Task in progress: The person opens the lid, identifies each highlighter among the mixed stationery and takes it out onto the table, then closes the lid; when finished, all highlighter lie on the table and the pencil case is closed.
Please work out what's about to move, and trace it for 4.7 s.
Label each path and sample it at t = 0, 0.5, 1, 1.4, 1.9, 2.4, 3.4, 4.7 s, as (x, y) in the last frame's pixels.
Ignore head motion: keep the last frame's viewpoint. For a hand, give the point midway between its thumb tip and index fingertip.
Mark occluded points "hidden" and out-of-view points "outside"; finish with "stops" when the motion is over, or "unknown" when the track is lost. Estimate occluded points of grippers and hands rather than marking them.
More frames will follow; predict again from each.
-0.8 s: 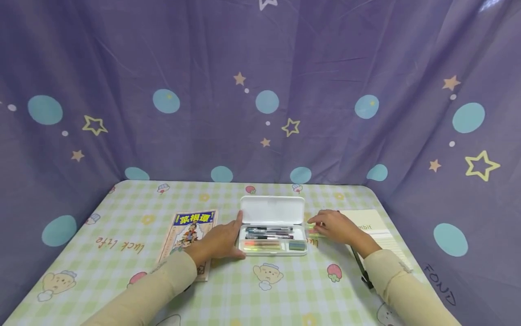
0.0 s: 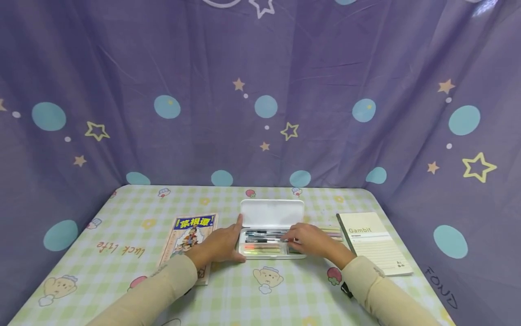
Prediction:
right hand: (278, 242) (271, 250) (268, 255) (268, 255) (267, 254) (267, 256) (262, 254) (258, 255)

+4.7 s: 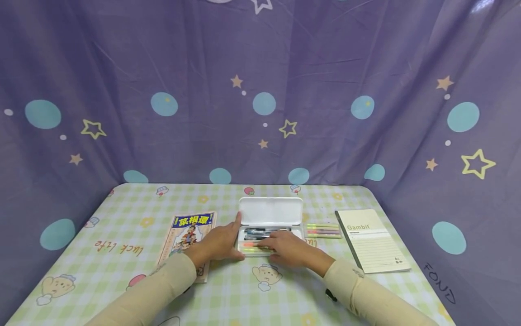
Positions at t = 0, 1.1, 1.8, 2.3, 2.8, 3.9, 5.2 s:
yellow highlighter: (260, 247) (260, 247) (260, 247) (260, 248) (260, 248) (263, 245) (307, 235)
right hand: (257, 253) (261, 250) (265, 252) (264, 252) (264, 251) (269, 249) (312, 237)

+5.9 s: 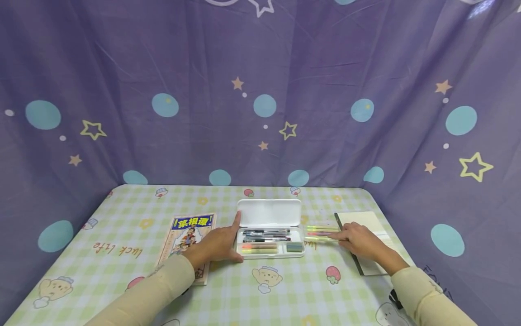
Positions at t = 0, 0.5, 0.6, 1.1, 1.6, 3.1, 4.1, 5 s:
right hand: (328, 240) (328, 239) (329, 238) (330, 237) (323, 236) (269, 244) (264, 252) (263, 255)

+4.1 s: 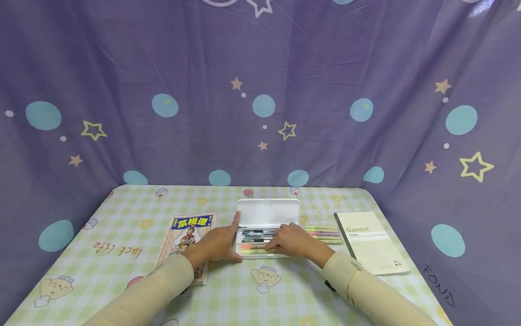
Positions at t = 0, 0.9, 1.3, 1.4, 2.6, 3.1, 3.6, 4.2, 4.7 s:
yellow highlighter: (259, 251) (259, 252) (259, 252) (259, 252) (269, 245) (288, 237) (308, 228) (320, 223) (320, 223)
right hand: (263, 252) (262, 255) (263, 255) (263, 254) (274, 244) (297, 237) (316, 229) (325, 223) (324, 223)

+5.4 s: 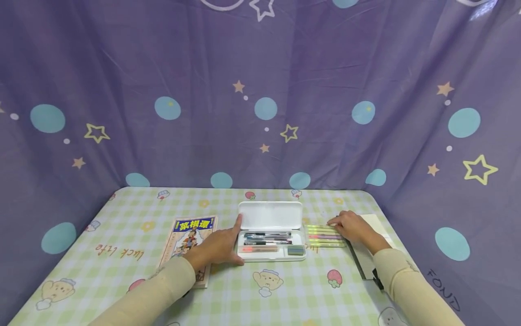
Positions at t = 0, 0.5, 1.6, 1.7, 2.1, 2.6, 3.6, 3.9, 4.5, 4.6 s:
right hand: (326, 225) (325, 226) (287, 234) (283, 236) (272, 243) (270, 244) (267, 249) stops

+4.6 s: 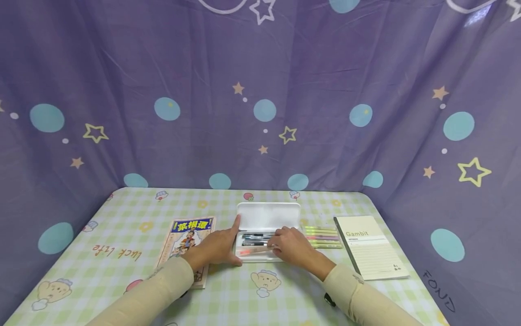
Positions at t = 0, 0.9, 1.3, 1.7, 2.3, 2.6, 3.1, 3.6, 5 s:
orange highlighter: (259, 250) (272, 240) (286, 232) (301, 228) (317, 223) (320, 223) (319, 224) stops
right hand: (265, 248) (280, 238) (294, 234) (307, 230) (323, 225) (327, 224) (325, 223) (324, 224) (297, 209)

